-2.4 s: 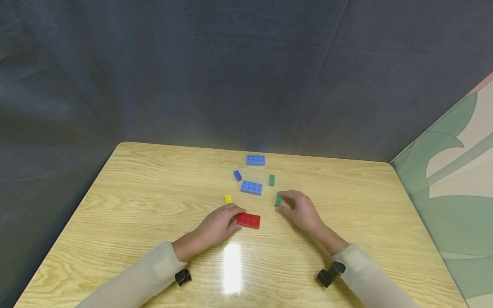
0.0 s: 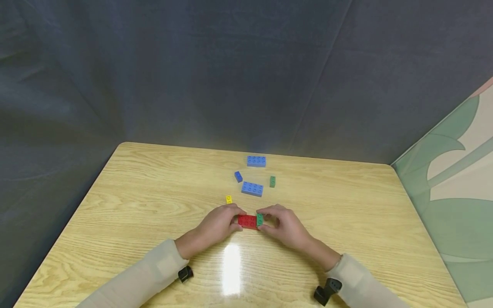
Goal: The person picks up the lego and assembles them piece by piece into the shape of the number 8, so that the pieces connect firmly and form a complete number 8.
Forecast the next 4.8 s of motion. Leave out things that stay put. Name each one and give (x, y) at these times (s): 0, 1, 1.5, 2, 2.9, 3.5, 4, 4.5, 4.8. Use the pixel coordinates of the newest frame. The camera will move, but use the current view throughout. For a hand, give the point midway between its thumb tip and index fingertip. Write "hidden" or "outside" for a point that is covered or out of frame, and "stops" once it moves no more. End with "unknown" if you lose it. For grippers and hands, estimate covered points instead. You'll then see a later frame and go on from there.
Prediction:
left hand: (250, 221) (250, 222) (250, 222) (250, 222) (243, 199) (238, 195) (238, 201) stops

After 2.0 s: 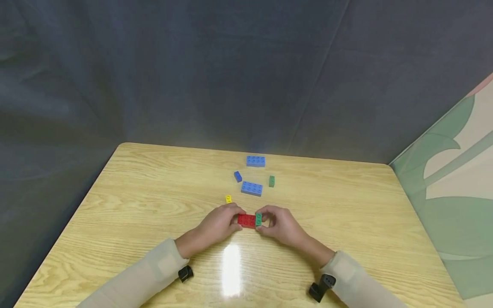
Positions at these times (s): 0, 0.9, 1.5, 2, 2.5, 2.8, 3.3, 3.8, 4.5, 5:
small yellow lego brick: (229, 199) (229, 199) (229, 199) (229, 200) (229, 200) (229, 200) (229, 200) (232, 201) (236, 208) (239, 214)
left hand: (250, 221) (242, 198) (238, 195) (237, 200) (236, 202) (237, 200) (237, 201) (239, 202) (244, 209) (247, 215)

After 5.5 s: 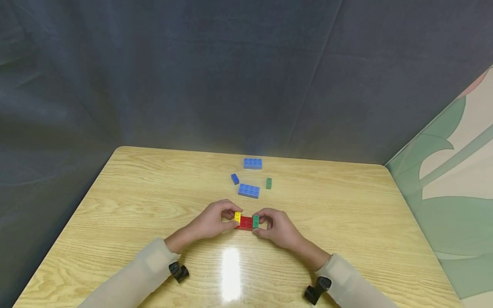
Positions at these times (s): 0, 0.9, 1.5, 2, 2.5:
left hand: (246, 219) (245, 222) (245, 222) (246, 216) (246, 194)

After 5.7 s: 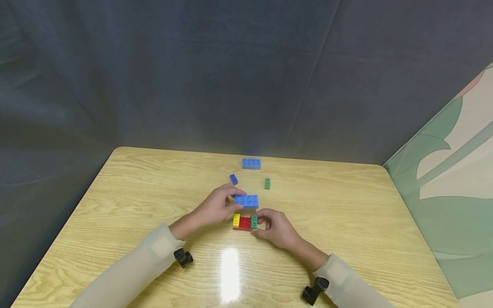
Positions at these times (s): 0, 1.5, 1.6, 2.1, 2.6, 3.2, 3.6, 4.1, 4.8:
large light blue lego brick: (246, 201) (246, 218) stops
left hand: (250, 201) (250, 218) (250, 218) (250, 220) (251, 220) (249, 220) (248, 221) stops

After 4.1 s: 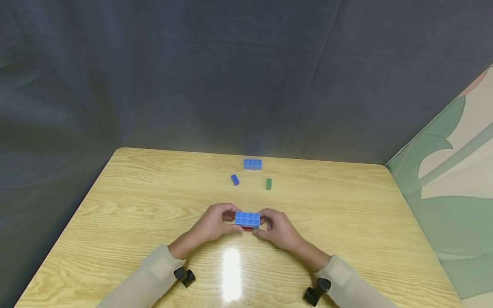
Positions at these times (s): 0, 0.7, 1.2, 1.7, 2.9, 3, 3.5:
right hand: (259, 227) (263, 223) (274, 206) (277, 188) (272, 183) (272, 183) unknown

